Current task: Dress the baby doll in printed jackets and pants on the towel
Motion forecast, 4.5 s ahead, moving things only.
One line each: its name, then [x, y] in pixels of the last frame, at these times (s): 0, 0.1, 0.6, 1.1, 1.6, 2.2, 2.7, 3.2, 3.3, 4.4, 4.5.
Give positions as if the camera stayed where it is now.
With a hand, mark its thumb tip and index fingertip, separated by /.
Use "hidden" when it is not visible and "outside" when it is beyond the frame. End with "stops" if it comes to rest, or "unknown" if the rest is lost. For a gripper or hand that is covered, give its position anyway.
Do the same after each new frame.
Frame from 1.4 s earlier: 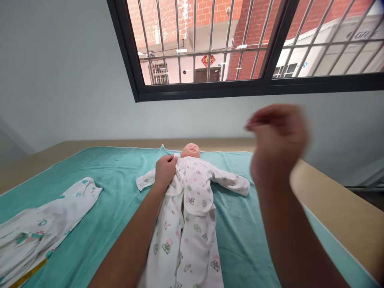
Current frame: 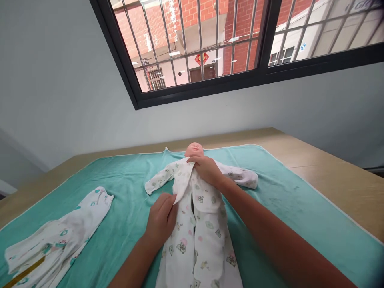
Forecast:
left hand: [174, 202]/[181, 200] [175, 207]/[183, 201] [181, 213]/[190, 205] [174, 207]/[175, 205] [173, 207]/[175, 211] [175, 209]/[175, 213] [170, 212]/[169, 214] [172, 207]/[170, 213] [172, 207]/[168, 214] [180, 222]/[182, 202] [183, 219]/[187, 206]
right hand: [195, 163]/[186, 163] [196, 163]/[187, 162] [195, 168]/[182, 167] [190, 203]/[187, 206] [224, 206]/[220, 201] [217, 197]/[211, 199] [220, 203]/[212, 197] [226, 219]/[229, 224] [228, 222]/[232, 228] [215, 218]/[206, 213] [215, 217]/[207, 214]

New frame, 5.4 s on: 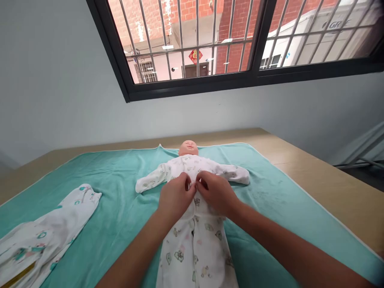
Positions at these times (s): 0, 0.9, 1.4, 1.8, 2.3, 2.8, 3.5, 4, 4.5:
white printed baby jacket: [191, 174] [189, 182] [191, 181] [191, 182] [191, 183] [191, 183] [191, 183] [190, 183] [193, 186]
left hand: [194, 182]/[189, 186] [190, 184]/[188, 187] [191, 179]/[189, 184] [192, 182]/[190, 187] [192, 180]/[188, 185] [194, 180]/[190, 186] [192, 177]/[191, 184] [185, 180]/[184, 170] [193, 164]/[191, 169]
right hand: [201, 181]/[200, 182] [191, 186]/[196, 191] [192, 180]/[196, 185] [191, 188]/[197, 187] [192, 183]/[195, 190] [190, 187]/[194, 188] [193, 181]/[194, 184] [194, 176]/[195, 175] [192, 174]/[196, 179]

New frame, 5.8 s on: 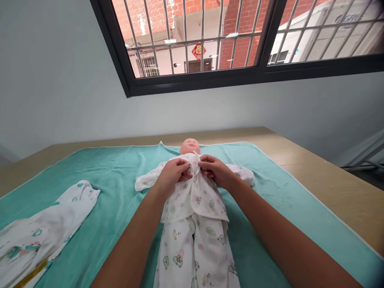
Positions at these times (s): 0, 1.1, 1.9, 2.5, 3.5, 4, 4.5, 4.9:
left hand: [192, 163]/[191, 168] [191, 162]/[189, 165] [188, 167]/[188, 162] [186, 163]/[188, 162] [190, 153]/[190, 154] stops
right hand: [198, 163]/[201, 165] [191, 167]/[191, 166] [194, 162]/[195, 164] [191, 157]/[194, 160] [191, 153]/[193, 156] [190, 152]/[193, 157] [189, 157]/[191, 158] [190, 156]/[194, 159]

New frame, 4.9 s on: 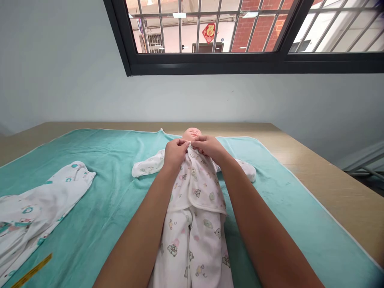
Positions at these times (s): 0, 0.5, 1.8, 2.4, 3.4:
left hand: [190, 143]/[190, 145] [193, 141]/[188, 141] [187, 149]/[188, 144] [171, 153]/[173, 150] [149, 176]/[154, 169]
right hand: [193, 145]/[196, 149] [191, 142]/[196, 148] [194, 148]/[202, 148] [185, 147]/[182, 145] [223, 192]/[223, 181]

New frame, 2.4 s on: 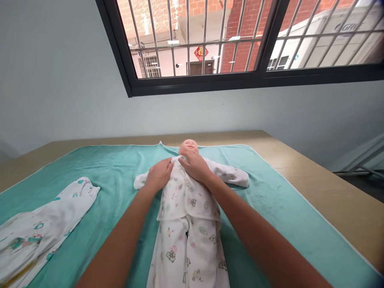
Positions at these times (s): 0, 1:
left hand: [170, 164]/[172, 161] [150, 186]/[154, 179]
right hand: [181, 158]/[179, 155] [217, 196]/[217, 187]

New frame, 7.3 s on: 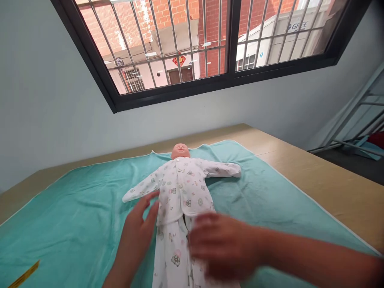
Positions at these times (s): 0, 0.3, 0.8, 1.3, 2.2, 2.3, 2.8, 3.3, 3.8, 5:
teal towel: [173, 224] [173, 224] [173, 224] [176, 220] [179, 213] [179, 213] [183, 210] [182, 220] stops
left hand: [156, 208]/[159, 193] [160, 173]/[158, 169] [134, 197]/[133, 189] [120, 196]/[120, 188] [122, 192]/[122, 185] [123, 191]/[122, 185] [127, 182]/[126, 179] [189, 282]/[182, 241] [142, 278]/[144, 247] [180, 248]/[185, 227]

